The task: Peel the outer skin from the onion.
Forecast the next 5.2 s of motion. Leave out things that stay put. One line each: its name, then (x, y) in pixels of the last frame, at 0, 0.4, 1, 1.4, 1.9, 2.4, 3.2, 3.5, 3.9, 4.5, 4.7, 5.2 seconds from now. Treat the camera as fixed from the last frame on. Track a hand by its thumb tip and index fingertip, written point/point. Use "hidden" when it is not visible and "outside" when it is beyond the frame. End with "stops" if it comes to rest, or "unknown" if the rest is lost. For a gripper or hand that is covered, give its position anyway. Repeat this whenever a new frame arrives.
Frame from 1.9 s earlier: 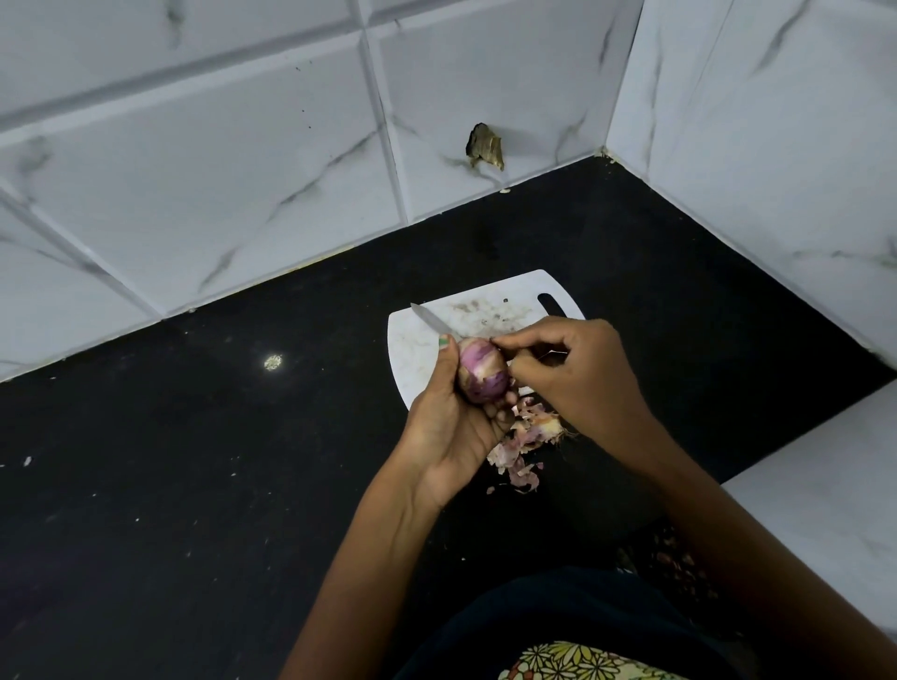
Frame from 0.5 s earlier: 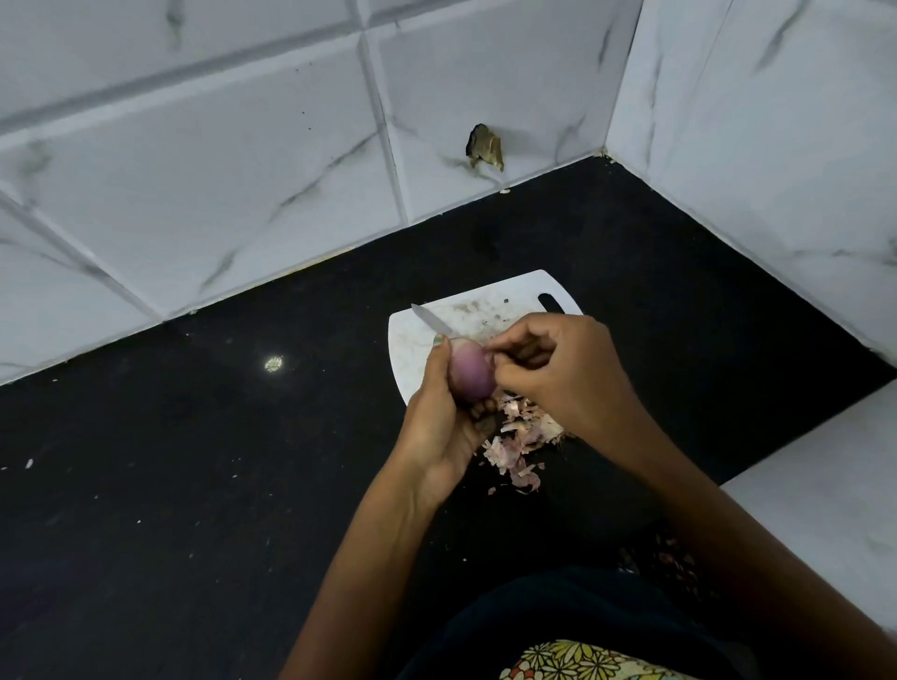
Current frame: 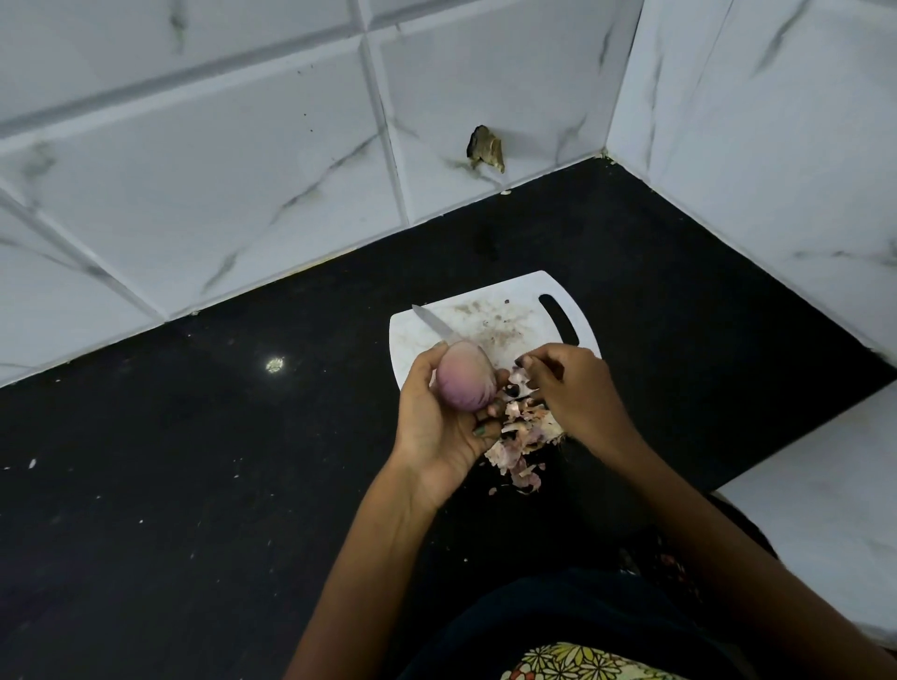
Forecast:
left hand: (457, 345)/(498, 370) (457, 338)/(508, 347) (459, 336)/(501, 349) (453, 337)/(496, 353) (444, 335)/(487, 349) (451, 335)/(498, 359) (438, 334)/(462, 338) (447, 339)/(472, 344) (448, 338)/(471, 339) (447, 341)/(473, 346) (445, 343)/(481, 357) (446, 348)/(487, 366)
right hand: (524, 362)/(519, 365) (459, 392)/(463, 350) (466, 394)/(478, 361) (480, 366)/(479, 357) (476, 371)/(479, 367) (518, 350)/(528, 369) (481, 372)/(486, 361) (492, 380)/(492, 372) (479, 380)/(492, 371) (482, 384)/(492, 374) (493, 381)/(491, 375) (521, 370)/(514, 356)

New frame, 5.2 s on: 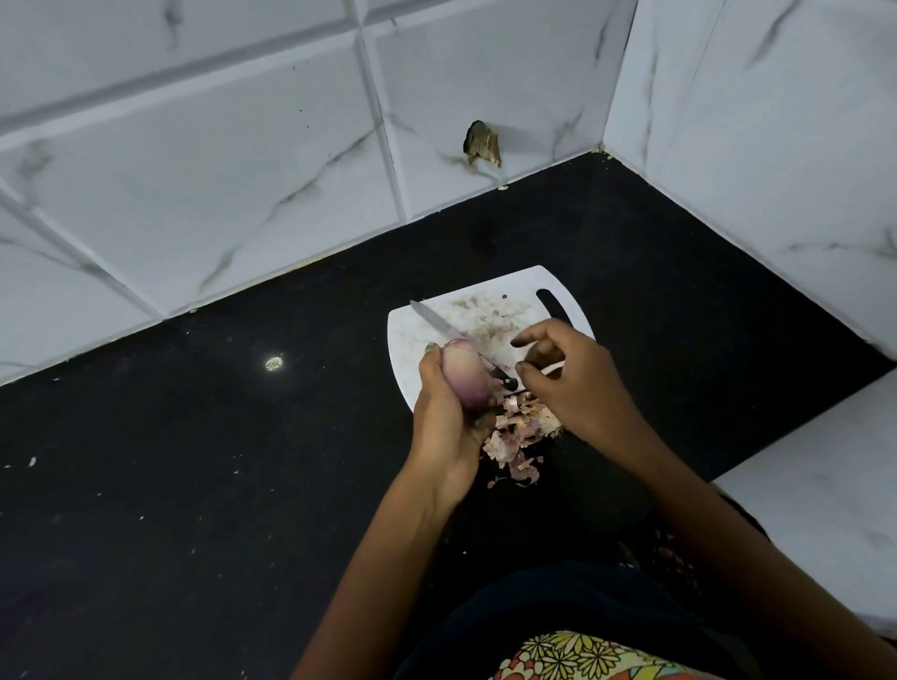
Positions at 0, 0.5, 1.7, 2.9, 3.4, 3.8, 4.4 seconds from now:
left hand: (444, 342)/(484, 359) (447, 335)/(484, 345) (424, 342)/(468, 350) (437, 339)/(486, 359) (428, 335)/(480, 352) (434, 339)/(490, 350) (402, 362)/(488, 366)
right hand: (518, 363)/(512, 350) (480, 383)/(486, 368) (477, 360)/(477, 358) (472, 391)/(477, 377) (466, 375)/(471, 364) (500, 349)/(513, 381) (516, 363)/(502, 344)

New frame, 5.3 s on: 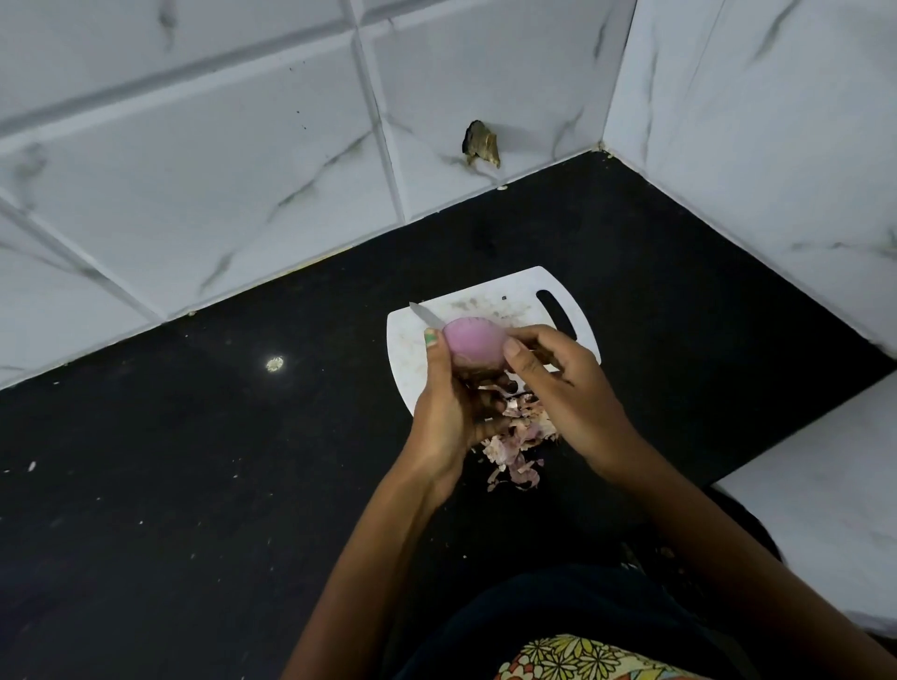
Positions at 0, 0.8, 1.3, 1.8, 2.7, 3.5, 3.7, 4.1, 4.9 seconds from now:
red onion: (475, 345) (486, 332) (508, 339) (490, 352) (487, 350) (477, 361) (479, 362) (482, 370) (485, 368)
left hand: (437, 329)/(515, 353) (529, 359)/(473, 288) (544, 374)/(490, 302) (523, 377)/(477, 305) (466, 328)/(488, 303) (445, 330)/(491, 339) (451, 329)/(494, 340) (445, 333)/(497, 343) (450, 327)/(498, 328)
right hand: (506, 343)/(491, 335) (512, 349)/(483, 357) (510, 351)/(476, 368) (517, 340)/(514, 311) (515, 332)/(511, 333) (492, 356)/(484, 345) (493, 357)/(488, 353) (514, 337)/(500, 339) (529, 327)/(520, 327)

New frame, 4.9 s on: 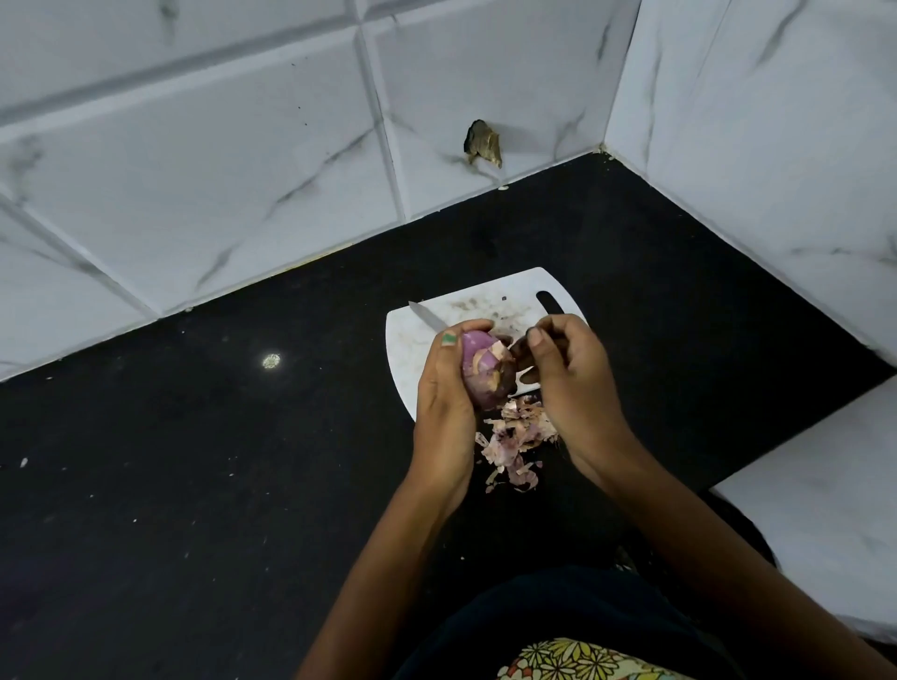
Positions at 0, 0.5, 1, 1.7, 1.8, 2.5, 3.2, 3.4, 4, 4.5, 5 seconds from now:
red onion: (486, 369) (483, 365) (481, 366) (474, 366) (477, 367) (475, 361) (455, 368) (459, 370) (458, 374) (431, 361) (439, 364)
left hand: (452, 327)/(499, 329) (471, 330)/(492, 328) (460, 333)/(482, 328) (462, 337)/(482, 327) (460, 336)/(480, 327) (462, 334)/(478, 323) (423, 335)/(454, 329) (429, 336)/(460, 332) (426, 334)/(481, 344) (397, 332)/(458, 333) (411, 346)/(454, 340)
right hand: (531, 328)/(521, 329) (497, 343)/(502, 339) (519, 340)/(511, 330) (495, 358)/(493, 354) (503, 353)/(498, 345) (494, 340)/(492, 335) (539, 352)/(538, 347) (542, 363)/(512, 351) (484, 365)/(487, 355) (465, 418)/(474, 419) (515, 432)/(497, 428)

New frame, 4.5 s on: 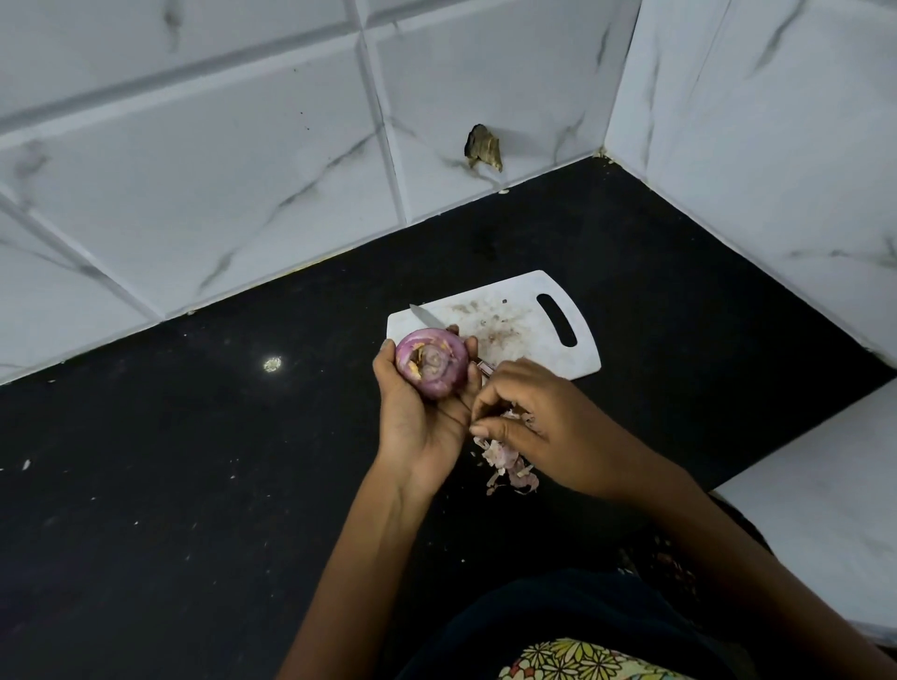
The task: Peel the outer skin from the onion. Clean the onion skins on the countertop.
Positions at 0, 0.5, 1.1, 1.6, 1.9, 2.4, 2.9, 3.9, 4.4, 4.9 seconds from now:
red onion: (432, 363) (439, 366) (469, 350) (503, 341) (506, 346) (490, 339) (488, 348) (529, 373) (483, 301) (469, 300)
left hand: (398, 335)/(458, 335) (412, 348)/(455, 342) (502, 352)/(448, 309) (502, 358)/(478, 300) (466, 337)/(476, 303) (459, 333)/(469, 296) (489, 344)/(492, 324) (507, 392)/(516, 351) (487, 326)/(464, 294) (475, 320)/(450, 298)
right hand: (466, 420)/(474, 421) (515, 435)/(498, 430) (506, 343)/(488, 343) (536, 328)/(496, 348) (534, 331)/(488, 356) (524, 322)/(488, 337) (518, 326)/(491, 348) (515, 392)/(526, 360) (489, 319)/(492, 274) (522, 302)/(506, 280)

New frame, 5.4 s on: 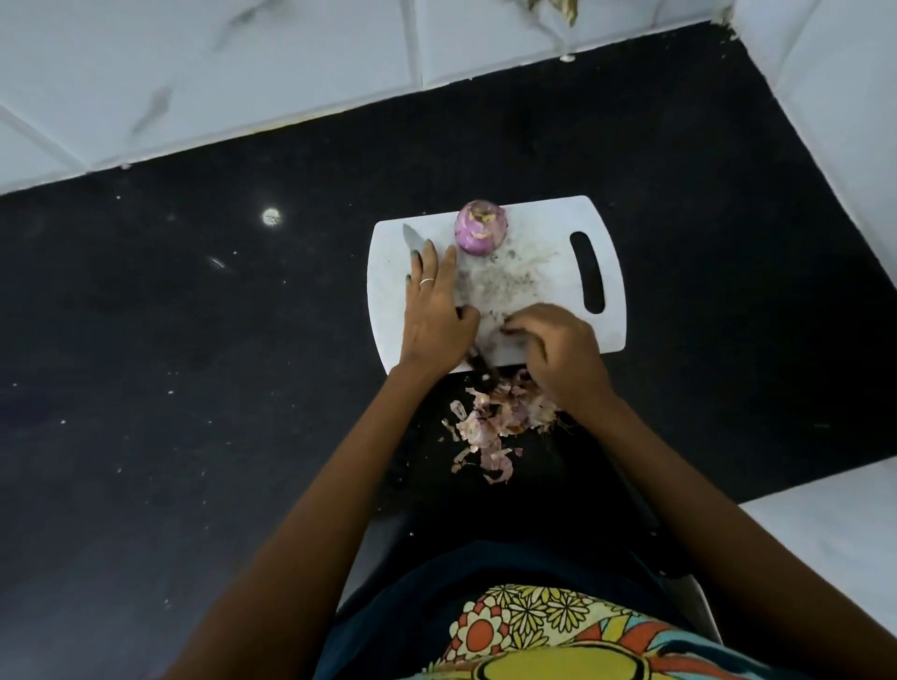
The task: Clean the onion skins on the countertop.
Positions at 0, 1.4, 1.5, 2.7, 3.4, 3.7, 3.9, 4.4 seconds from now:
black-handled knife: (451, 299) (415, 275) (418, 276) (439, 306) stops
pile of onion skins: (500, 419) (500, 419) (500, 419) (500, 419) (515, 379) (505, 403) (498, 393) (524, 367)
left hand: (463, 306)/(446, 244) (411, 274)/(412, 271) (414, 275)/(416, 271) (439, 325)/(420, 287) (503, 400)/(501, 360) (496, 379)/(512, 349) (462, 373)/(502, 355) (483, 352)/(515, 317)
right hand: (531, 332)/(504, 322) (438, 333)/(443, 279) (428, 373)/(427, 312) (489, 391)/(485, 344) (527, 406)/(540, 363) (515, 395)/(512, 363) (520, 392)/(502, 369) (576, 401)/(556, 362)

